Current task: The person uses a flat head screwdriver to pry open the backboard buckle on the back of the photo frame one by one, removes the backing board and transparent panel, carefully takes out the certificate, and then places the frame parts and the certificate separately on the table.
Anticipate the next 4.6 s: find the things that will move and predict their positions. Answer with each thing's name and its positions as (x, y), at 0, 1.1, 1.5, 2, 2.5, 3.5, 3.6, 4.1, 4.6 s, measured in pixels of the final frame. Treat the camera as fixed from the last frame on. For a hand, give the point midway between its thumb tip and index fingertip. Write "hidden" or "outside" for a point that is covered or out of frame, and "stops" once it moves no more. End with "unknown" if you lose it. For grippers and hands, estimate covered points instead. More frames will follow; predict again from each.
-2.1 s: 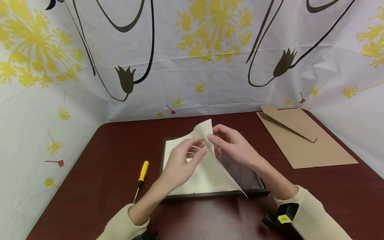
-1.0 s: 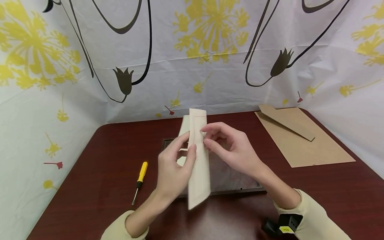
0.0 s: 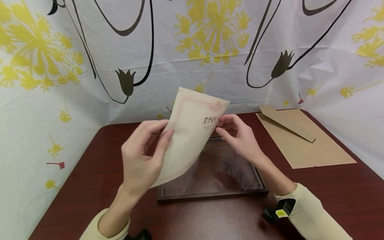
cream certificate with pink border: (190, 135) (184, 122) (188, 119) (195, 119) (200, 133) (204, 138) (204, 138) (204, 140) (206, 145)
dark brown photo frame: (211, 166) (211, 166) (211, 166) (211, 166) (211, 166) (211, 166) (211, 166) (208, 174) (210, 189)
transparent plastic panel: (211, 167) (211, 167) (211, 167) (211, 167) (211, 167) (211, 167) (211, 167) (207, 179) (209, 190)
left hand: (175, 129) (138, 109) (142, 107) (156, 123) (164, 139) (171, 138) (171, 138) (170, 141) (171, 147)
right hand: (222, 125) (232, 124) (237, 121) (242, 119) (241, 128) (243, 135) (243, 135) (244, 138) (246, 142)

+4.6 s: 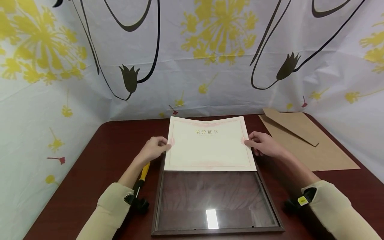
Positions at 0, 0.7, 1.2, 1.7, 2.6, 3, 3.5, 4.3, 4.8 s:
cream certificate with pink border: (209, 145) (216, 121) (225, 123) (226, 129) (227, 135) (229, 133) stops
left hand: (173, 146) (179, 128) (190, 129) (192, 135) (196, 145) (196, 145) (198, 142) (182, 142) (172, 154)
right hand: (250, 143) (259, 123) (267, 123) (266, 128) (268, 140) (271, 138) (273, 137) (255, 142) (251, 156)

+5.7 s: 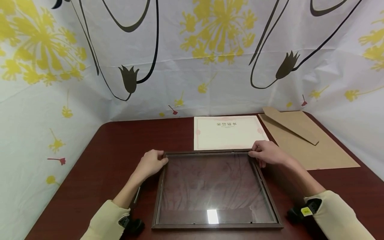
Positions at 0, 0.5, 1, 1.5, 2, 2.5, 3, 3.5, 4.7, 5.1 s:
left hand: (169, 157) (170, 153) (170, 150) (168, 148) (170, 148) (170, 152) (170, 158) (170, 160) (177, 157) (177, 161)

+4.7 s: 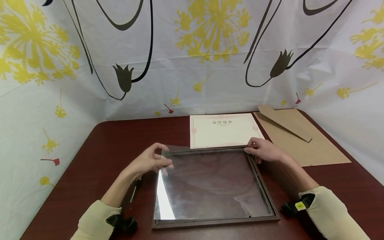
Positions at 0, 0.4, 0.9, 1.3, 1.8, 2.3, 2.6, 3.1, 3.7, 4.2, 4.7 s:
transparent plastic panel: (208, 183) (208, 182) (200, 176) (192, 167) (182, 149) (164, 129) (157, 126) (148, 126) (146, 127) (146, 130) (149, 137)
left hand: (173, 156) (173, 160) (163, 152) (156, 142) (143, 128) (122, 110) (112, 107) (107, 110) (110, 113) (115, 117) (121, 122)

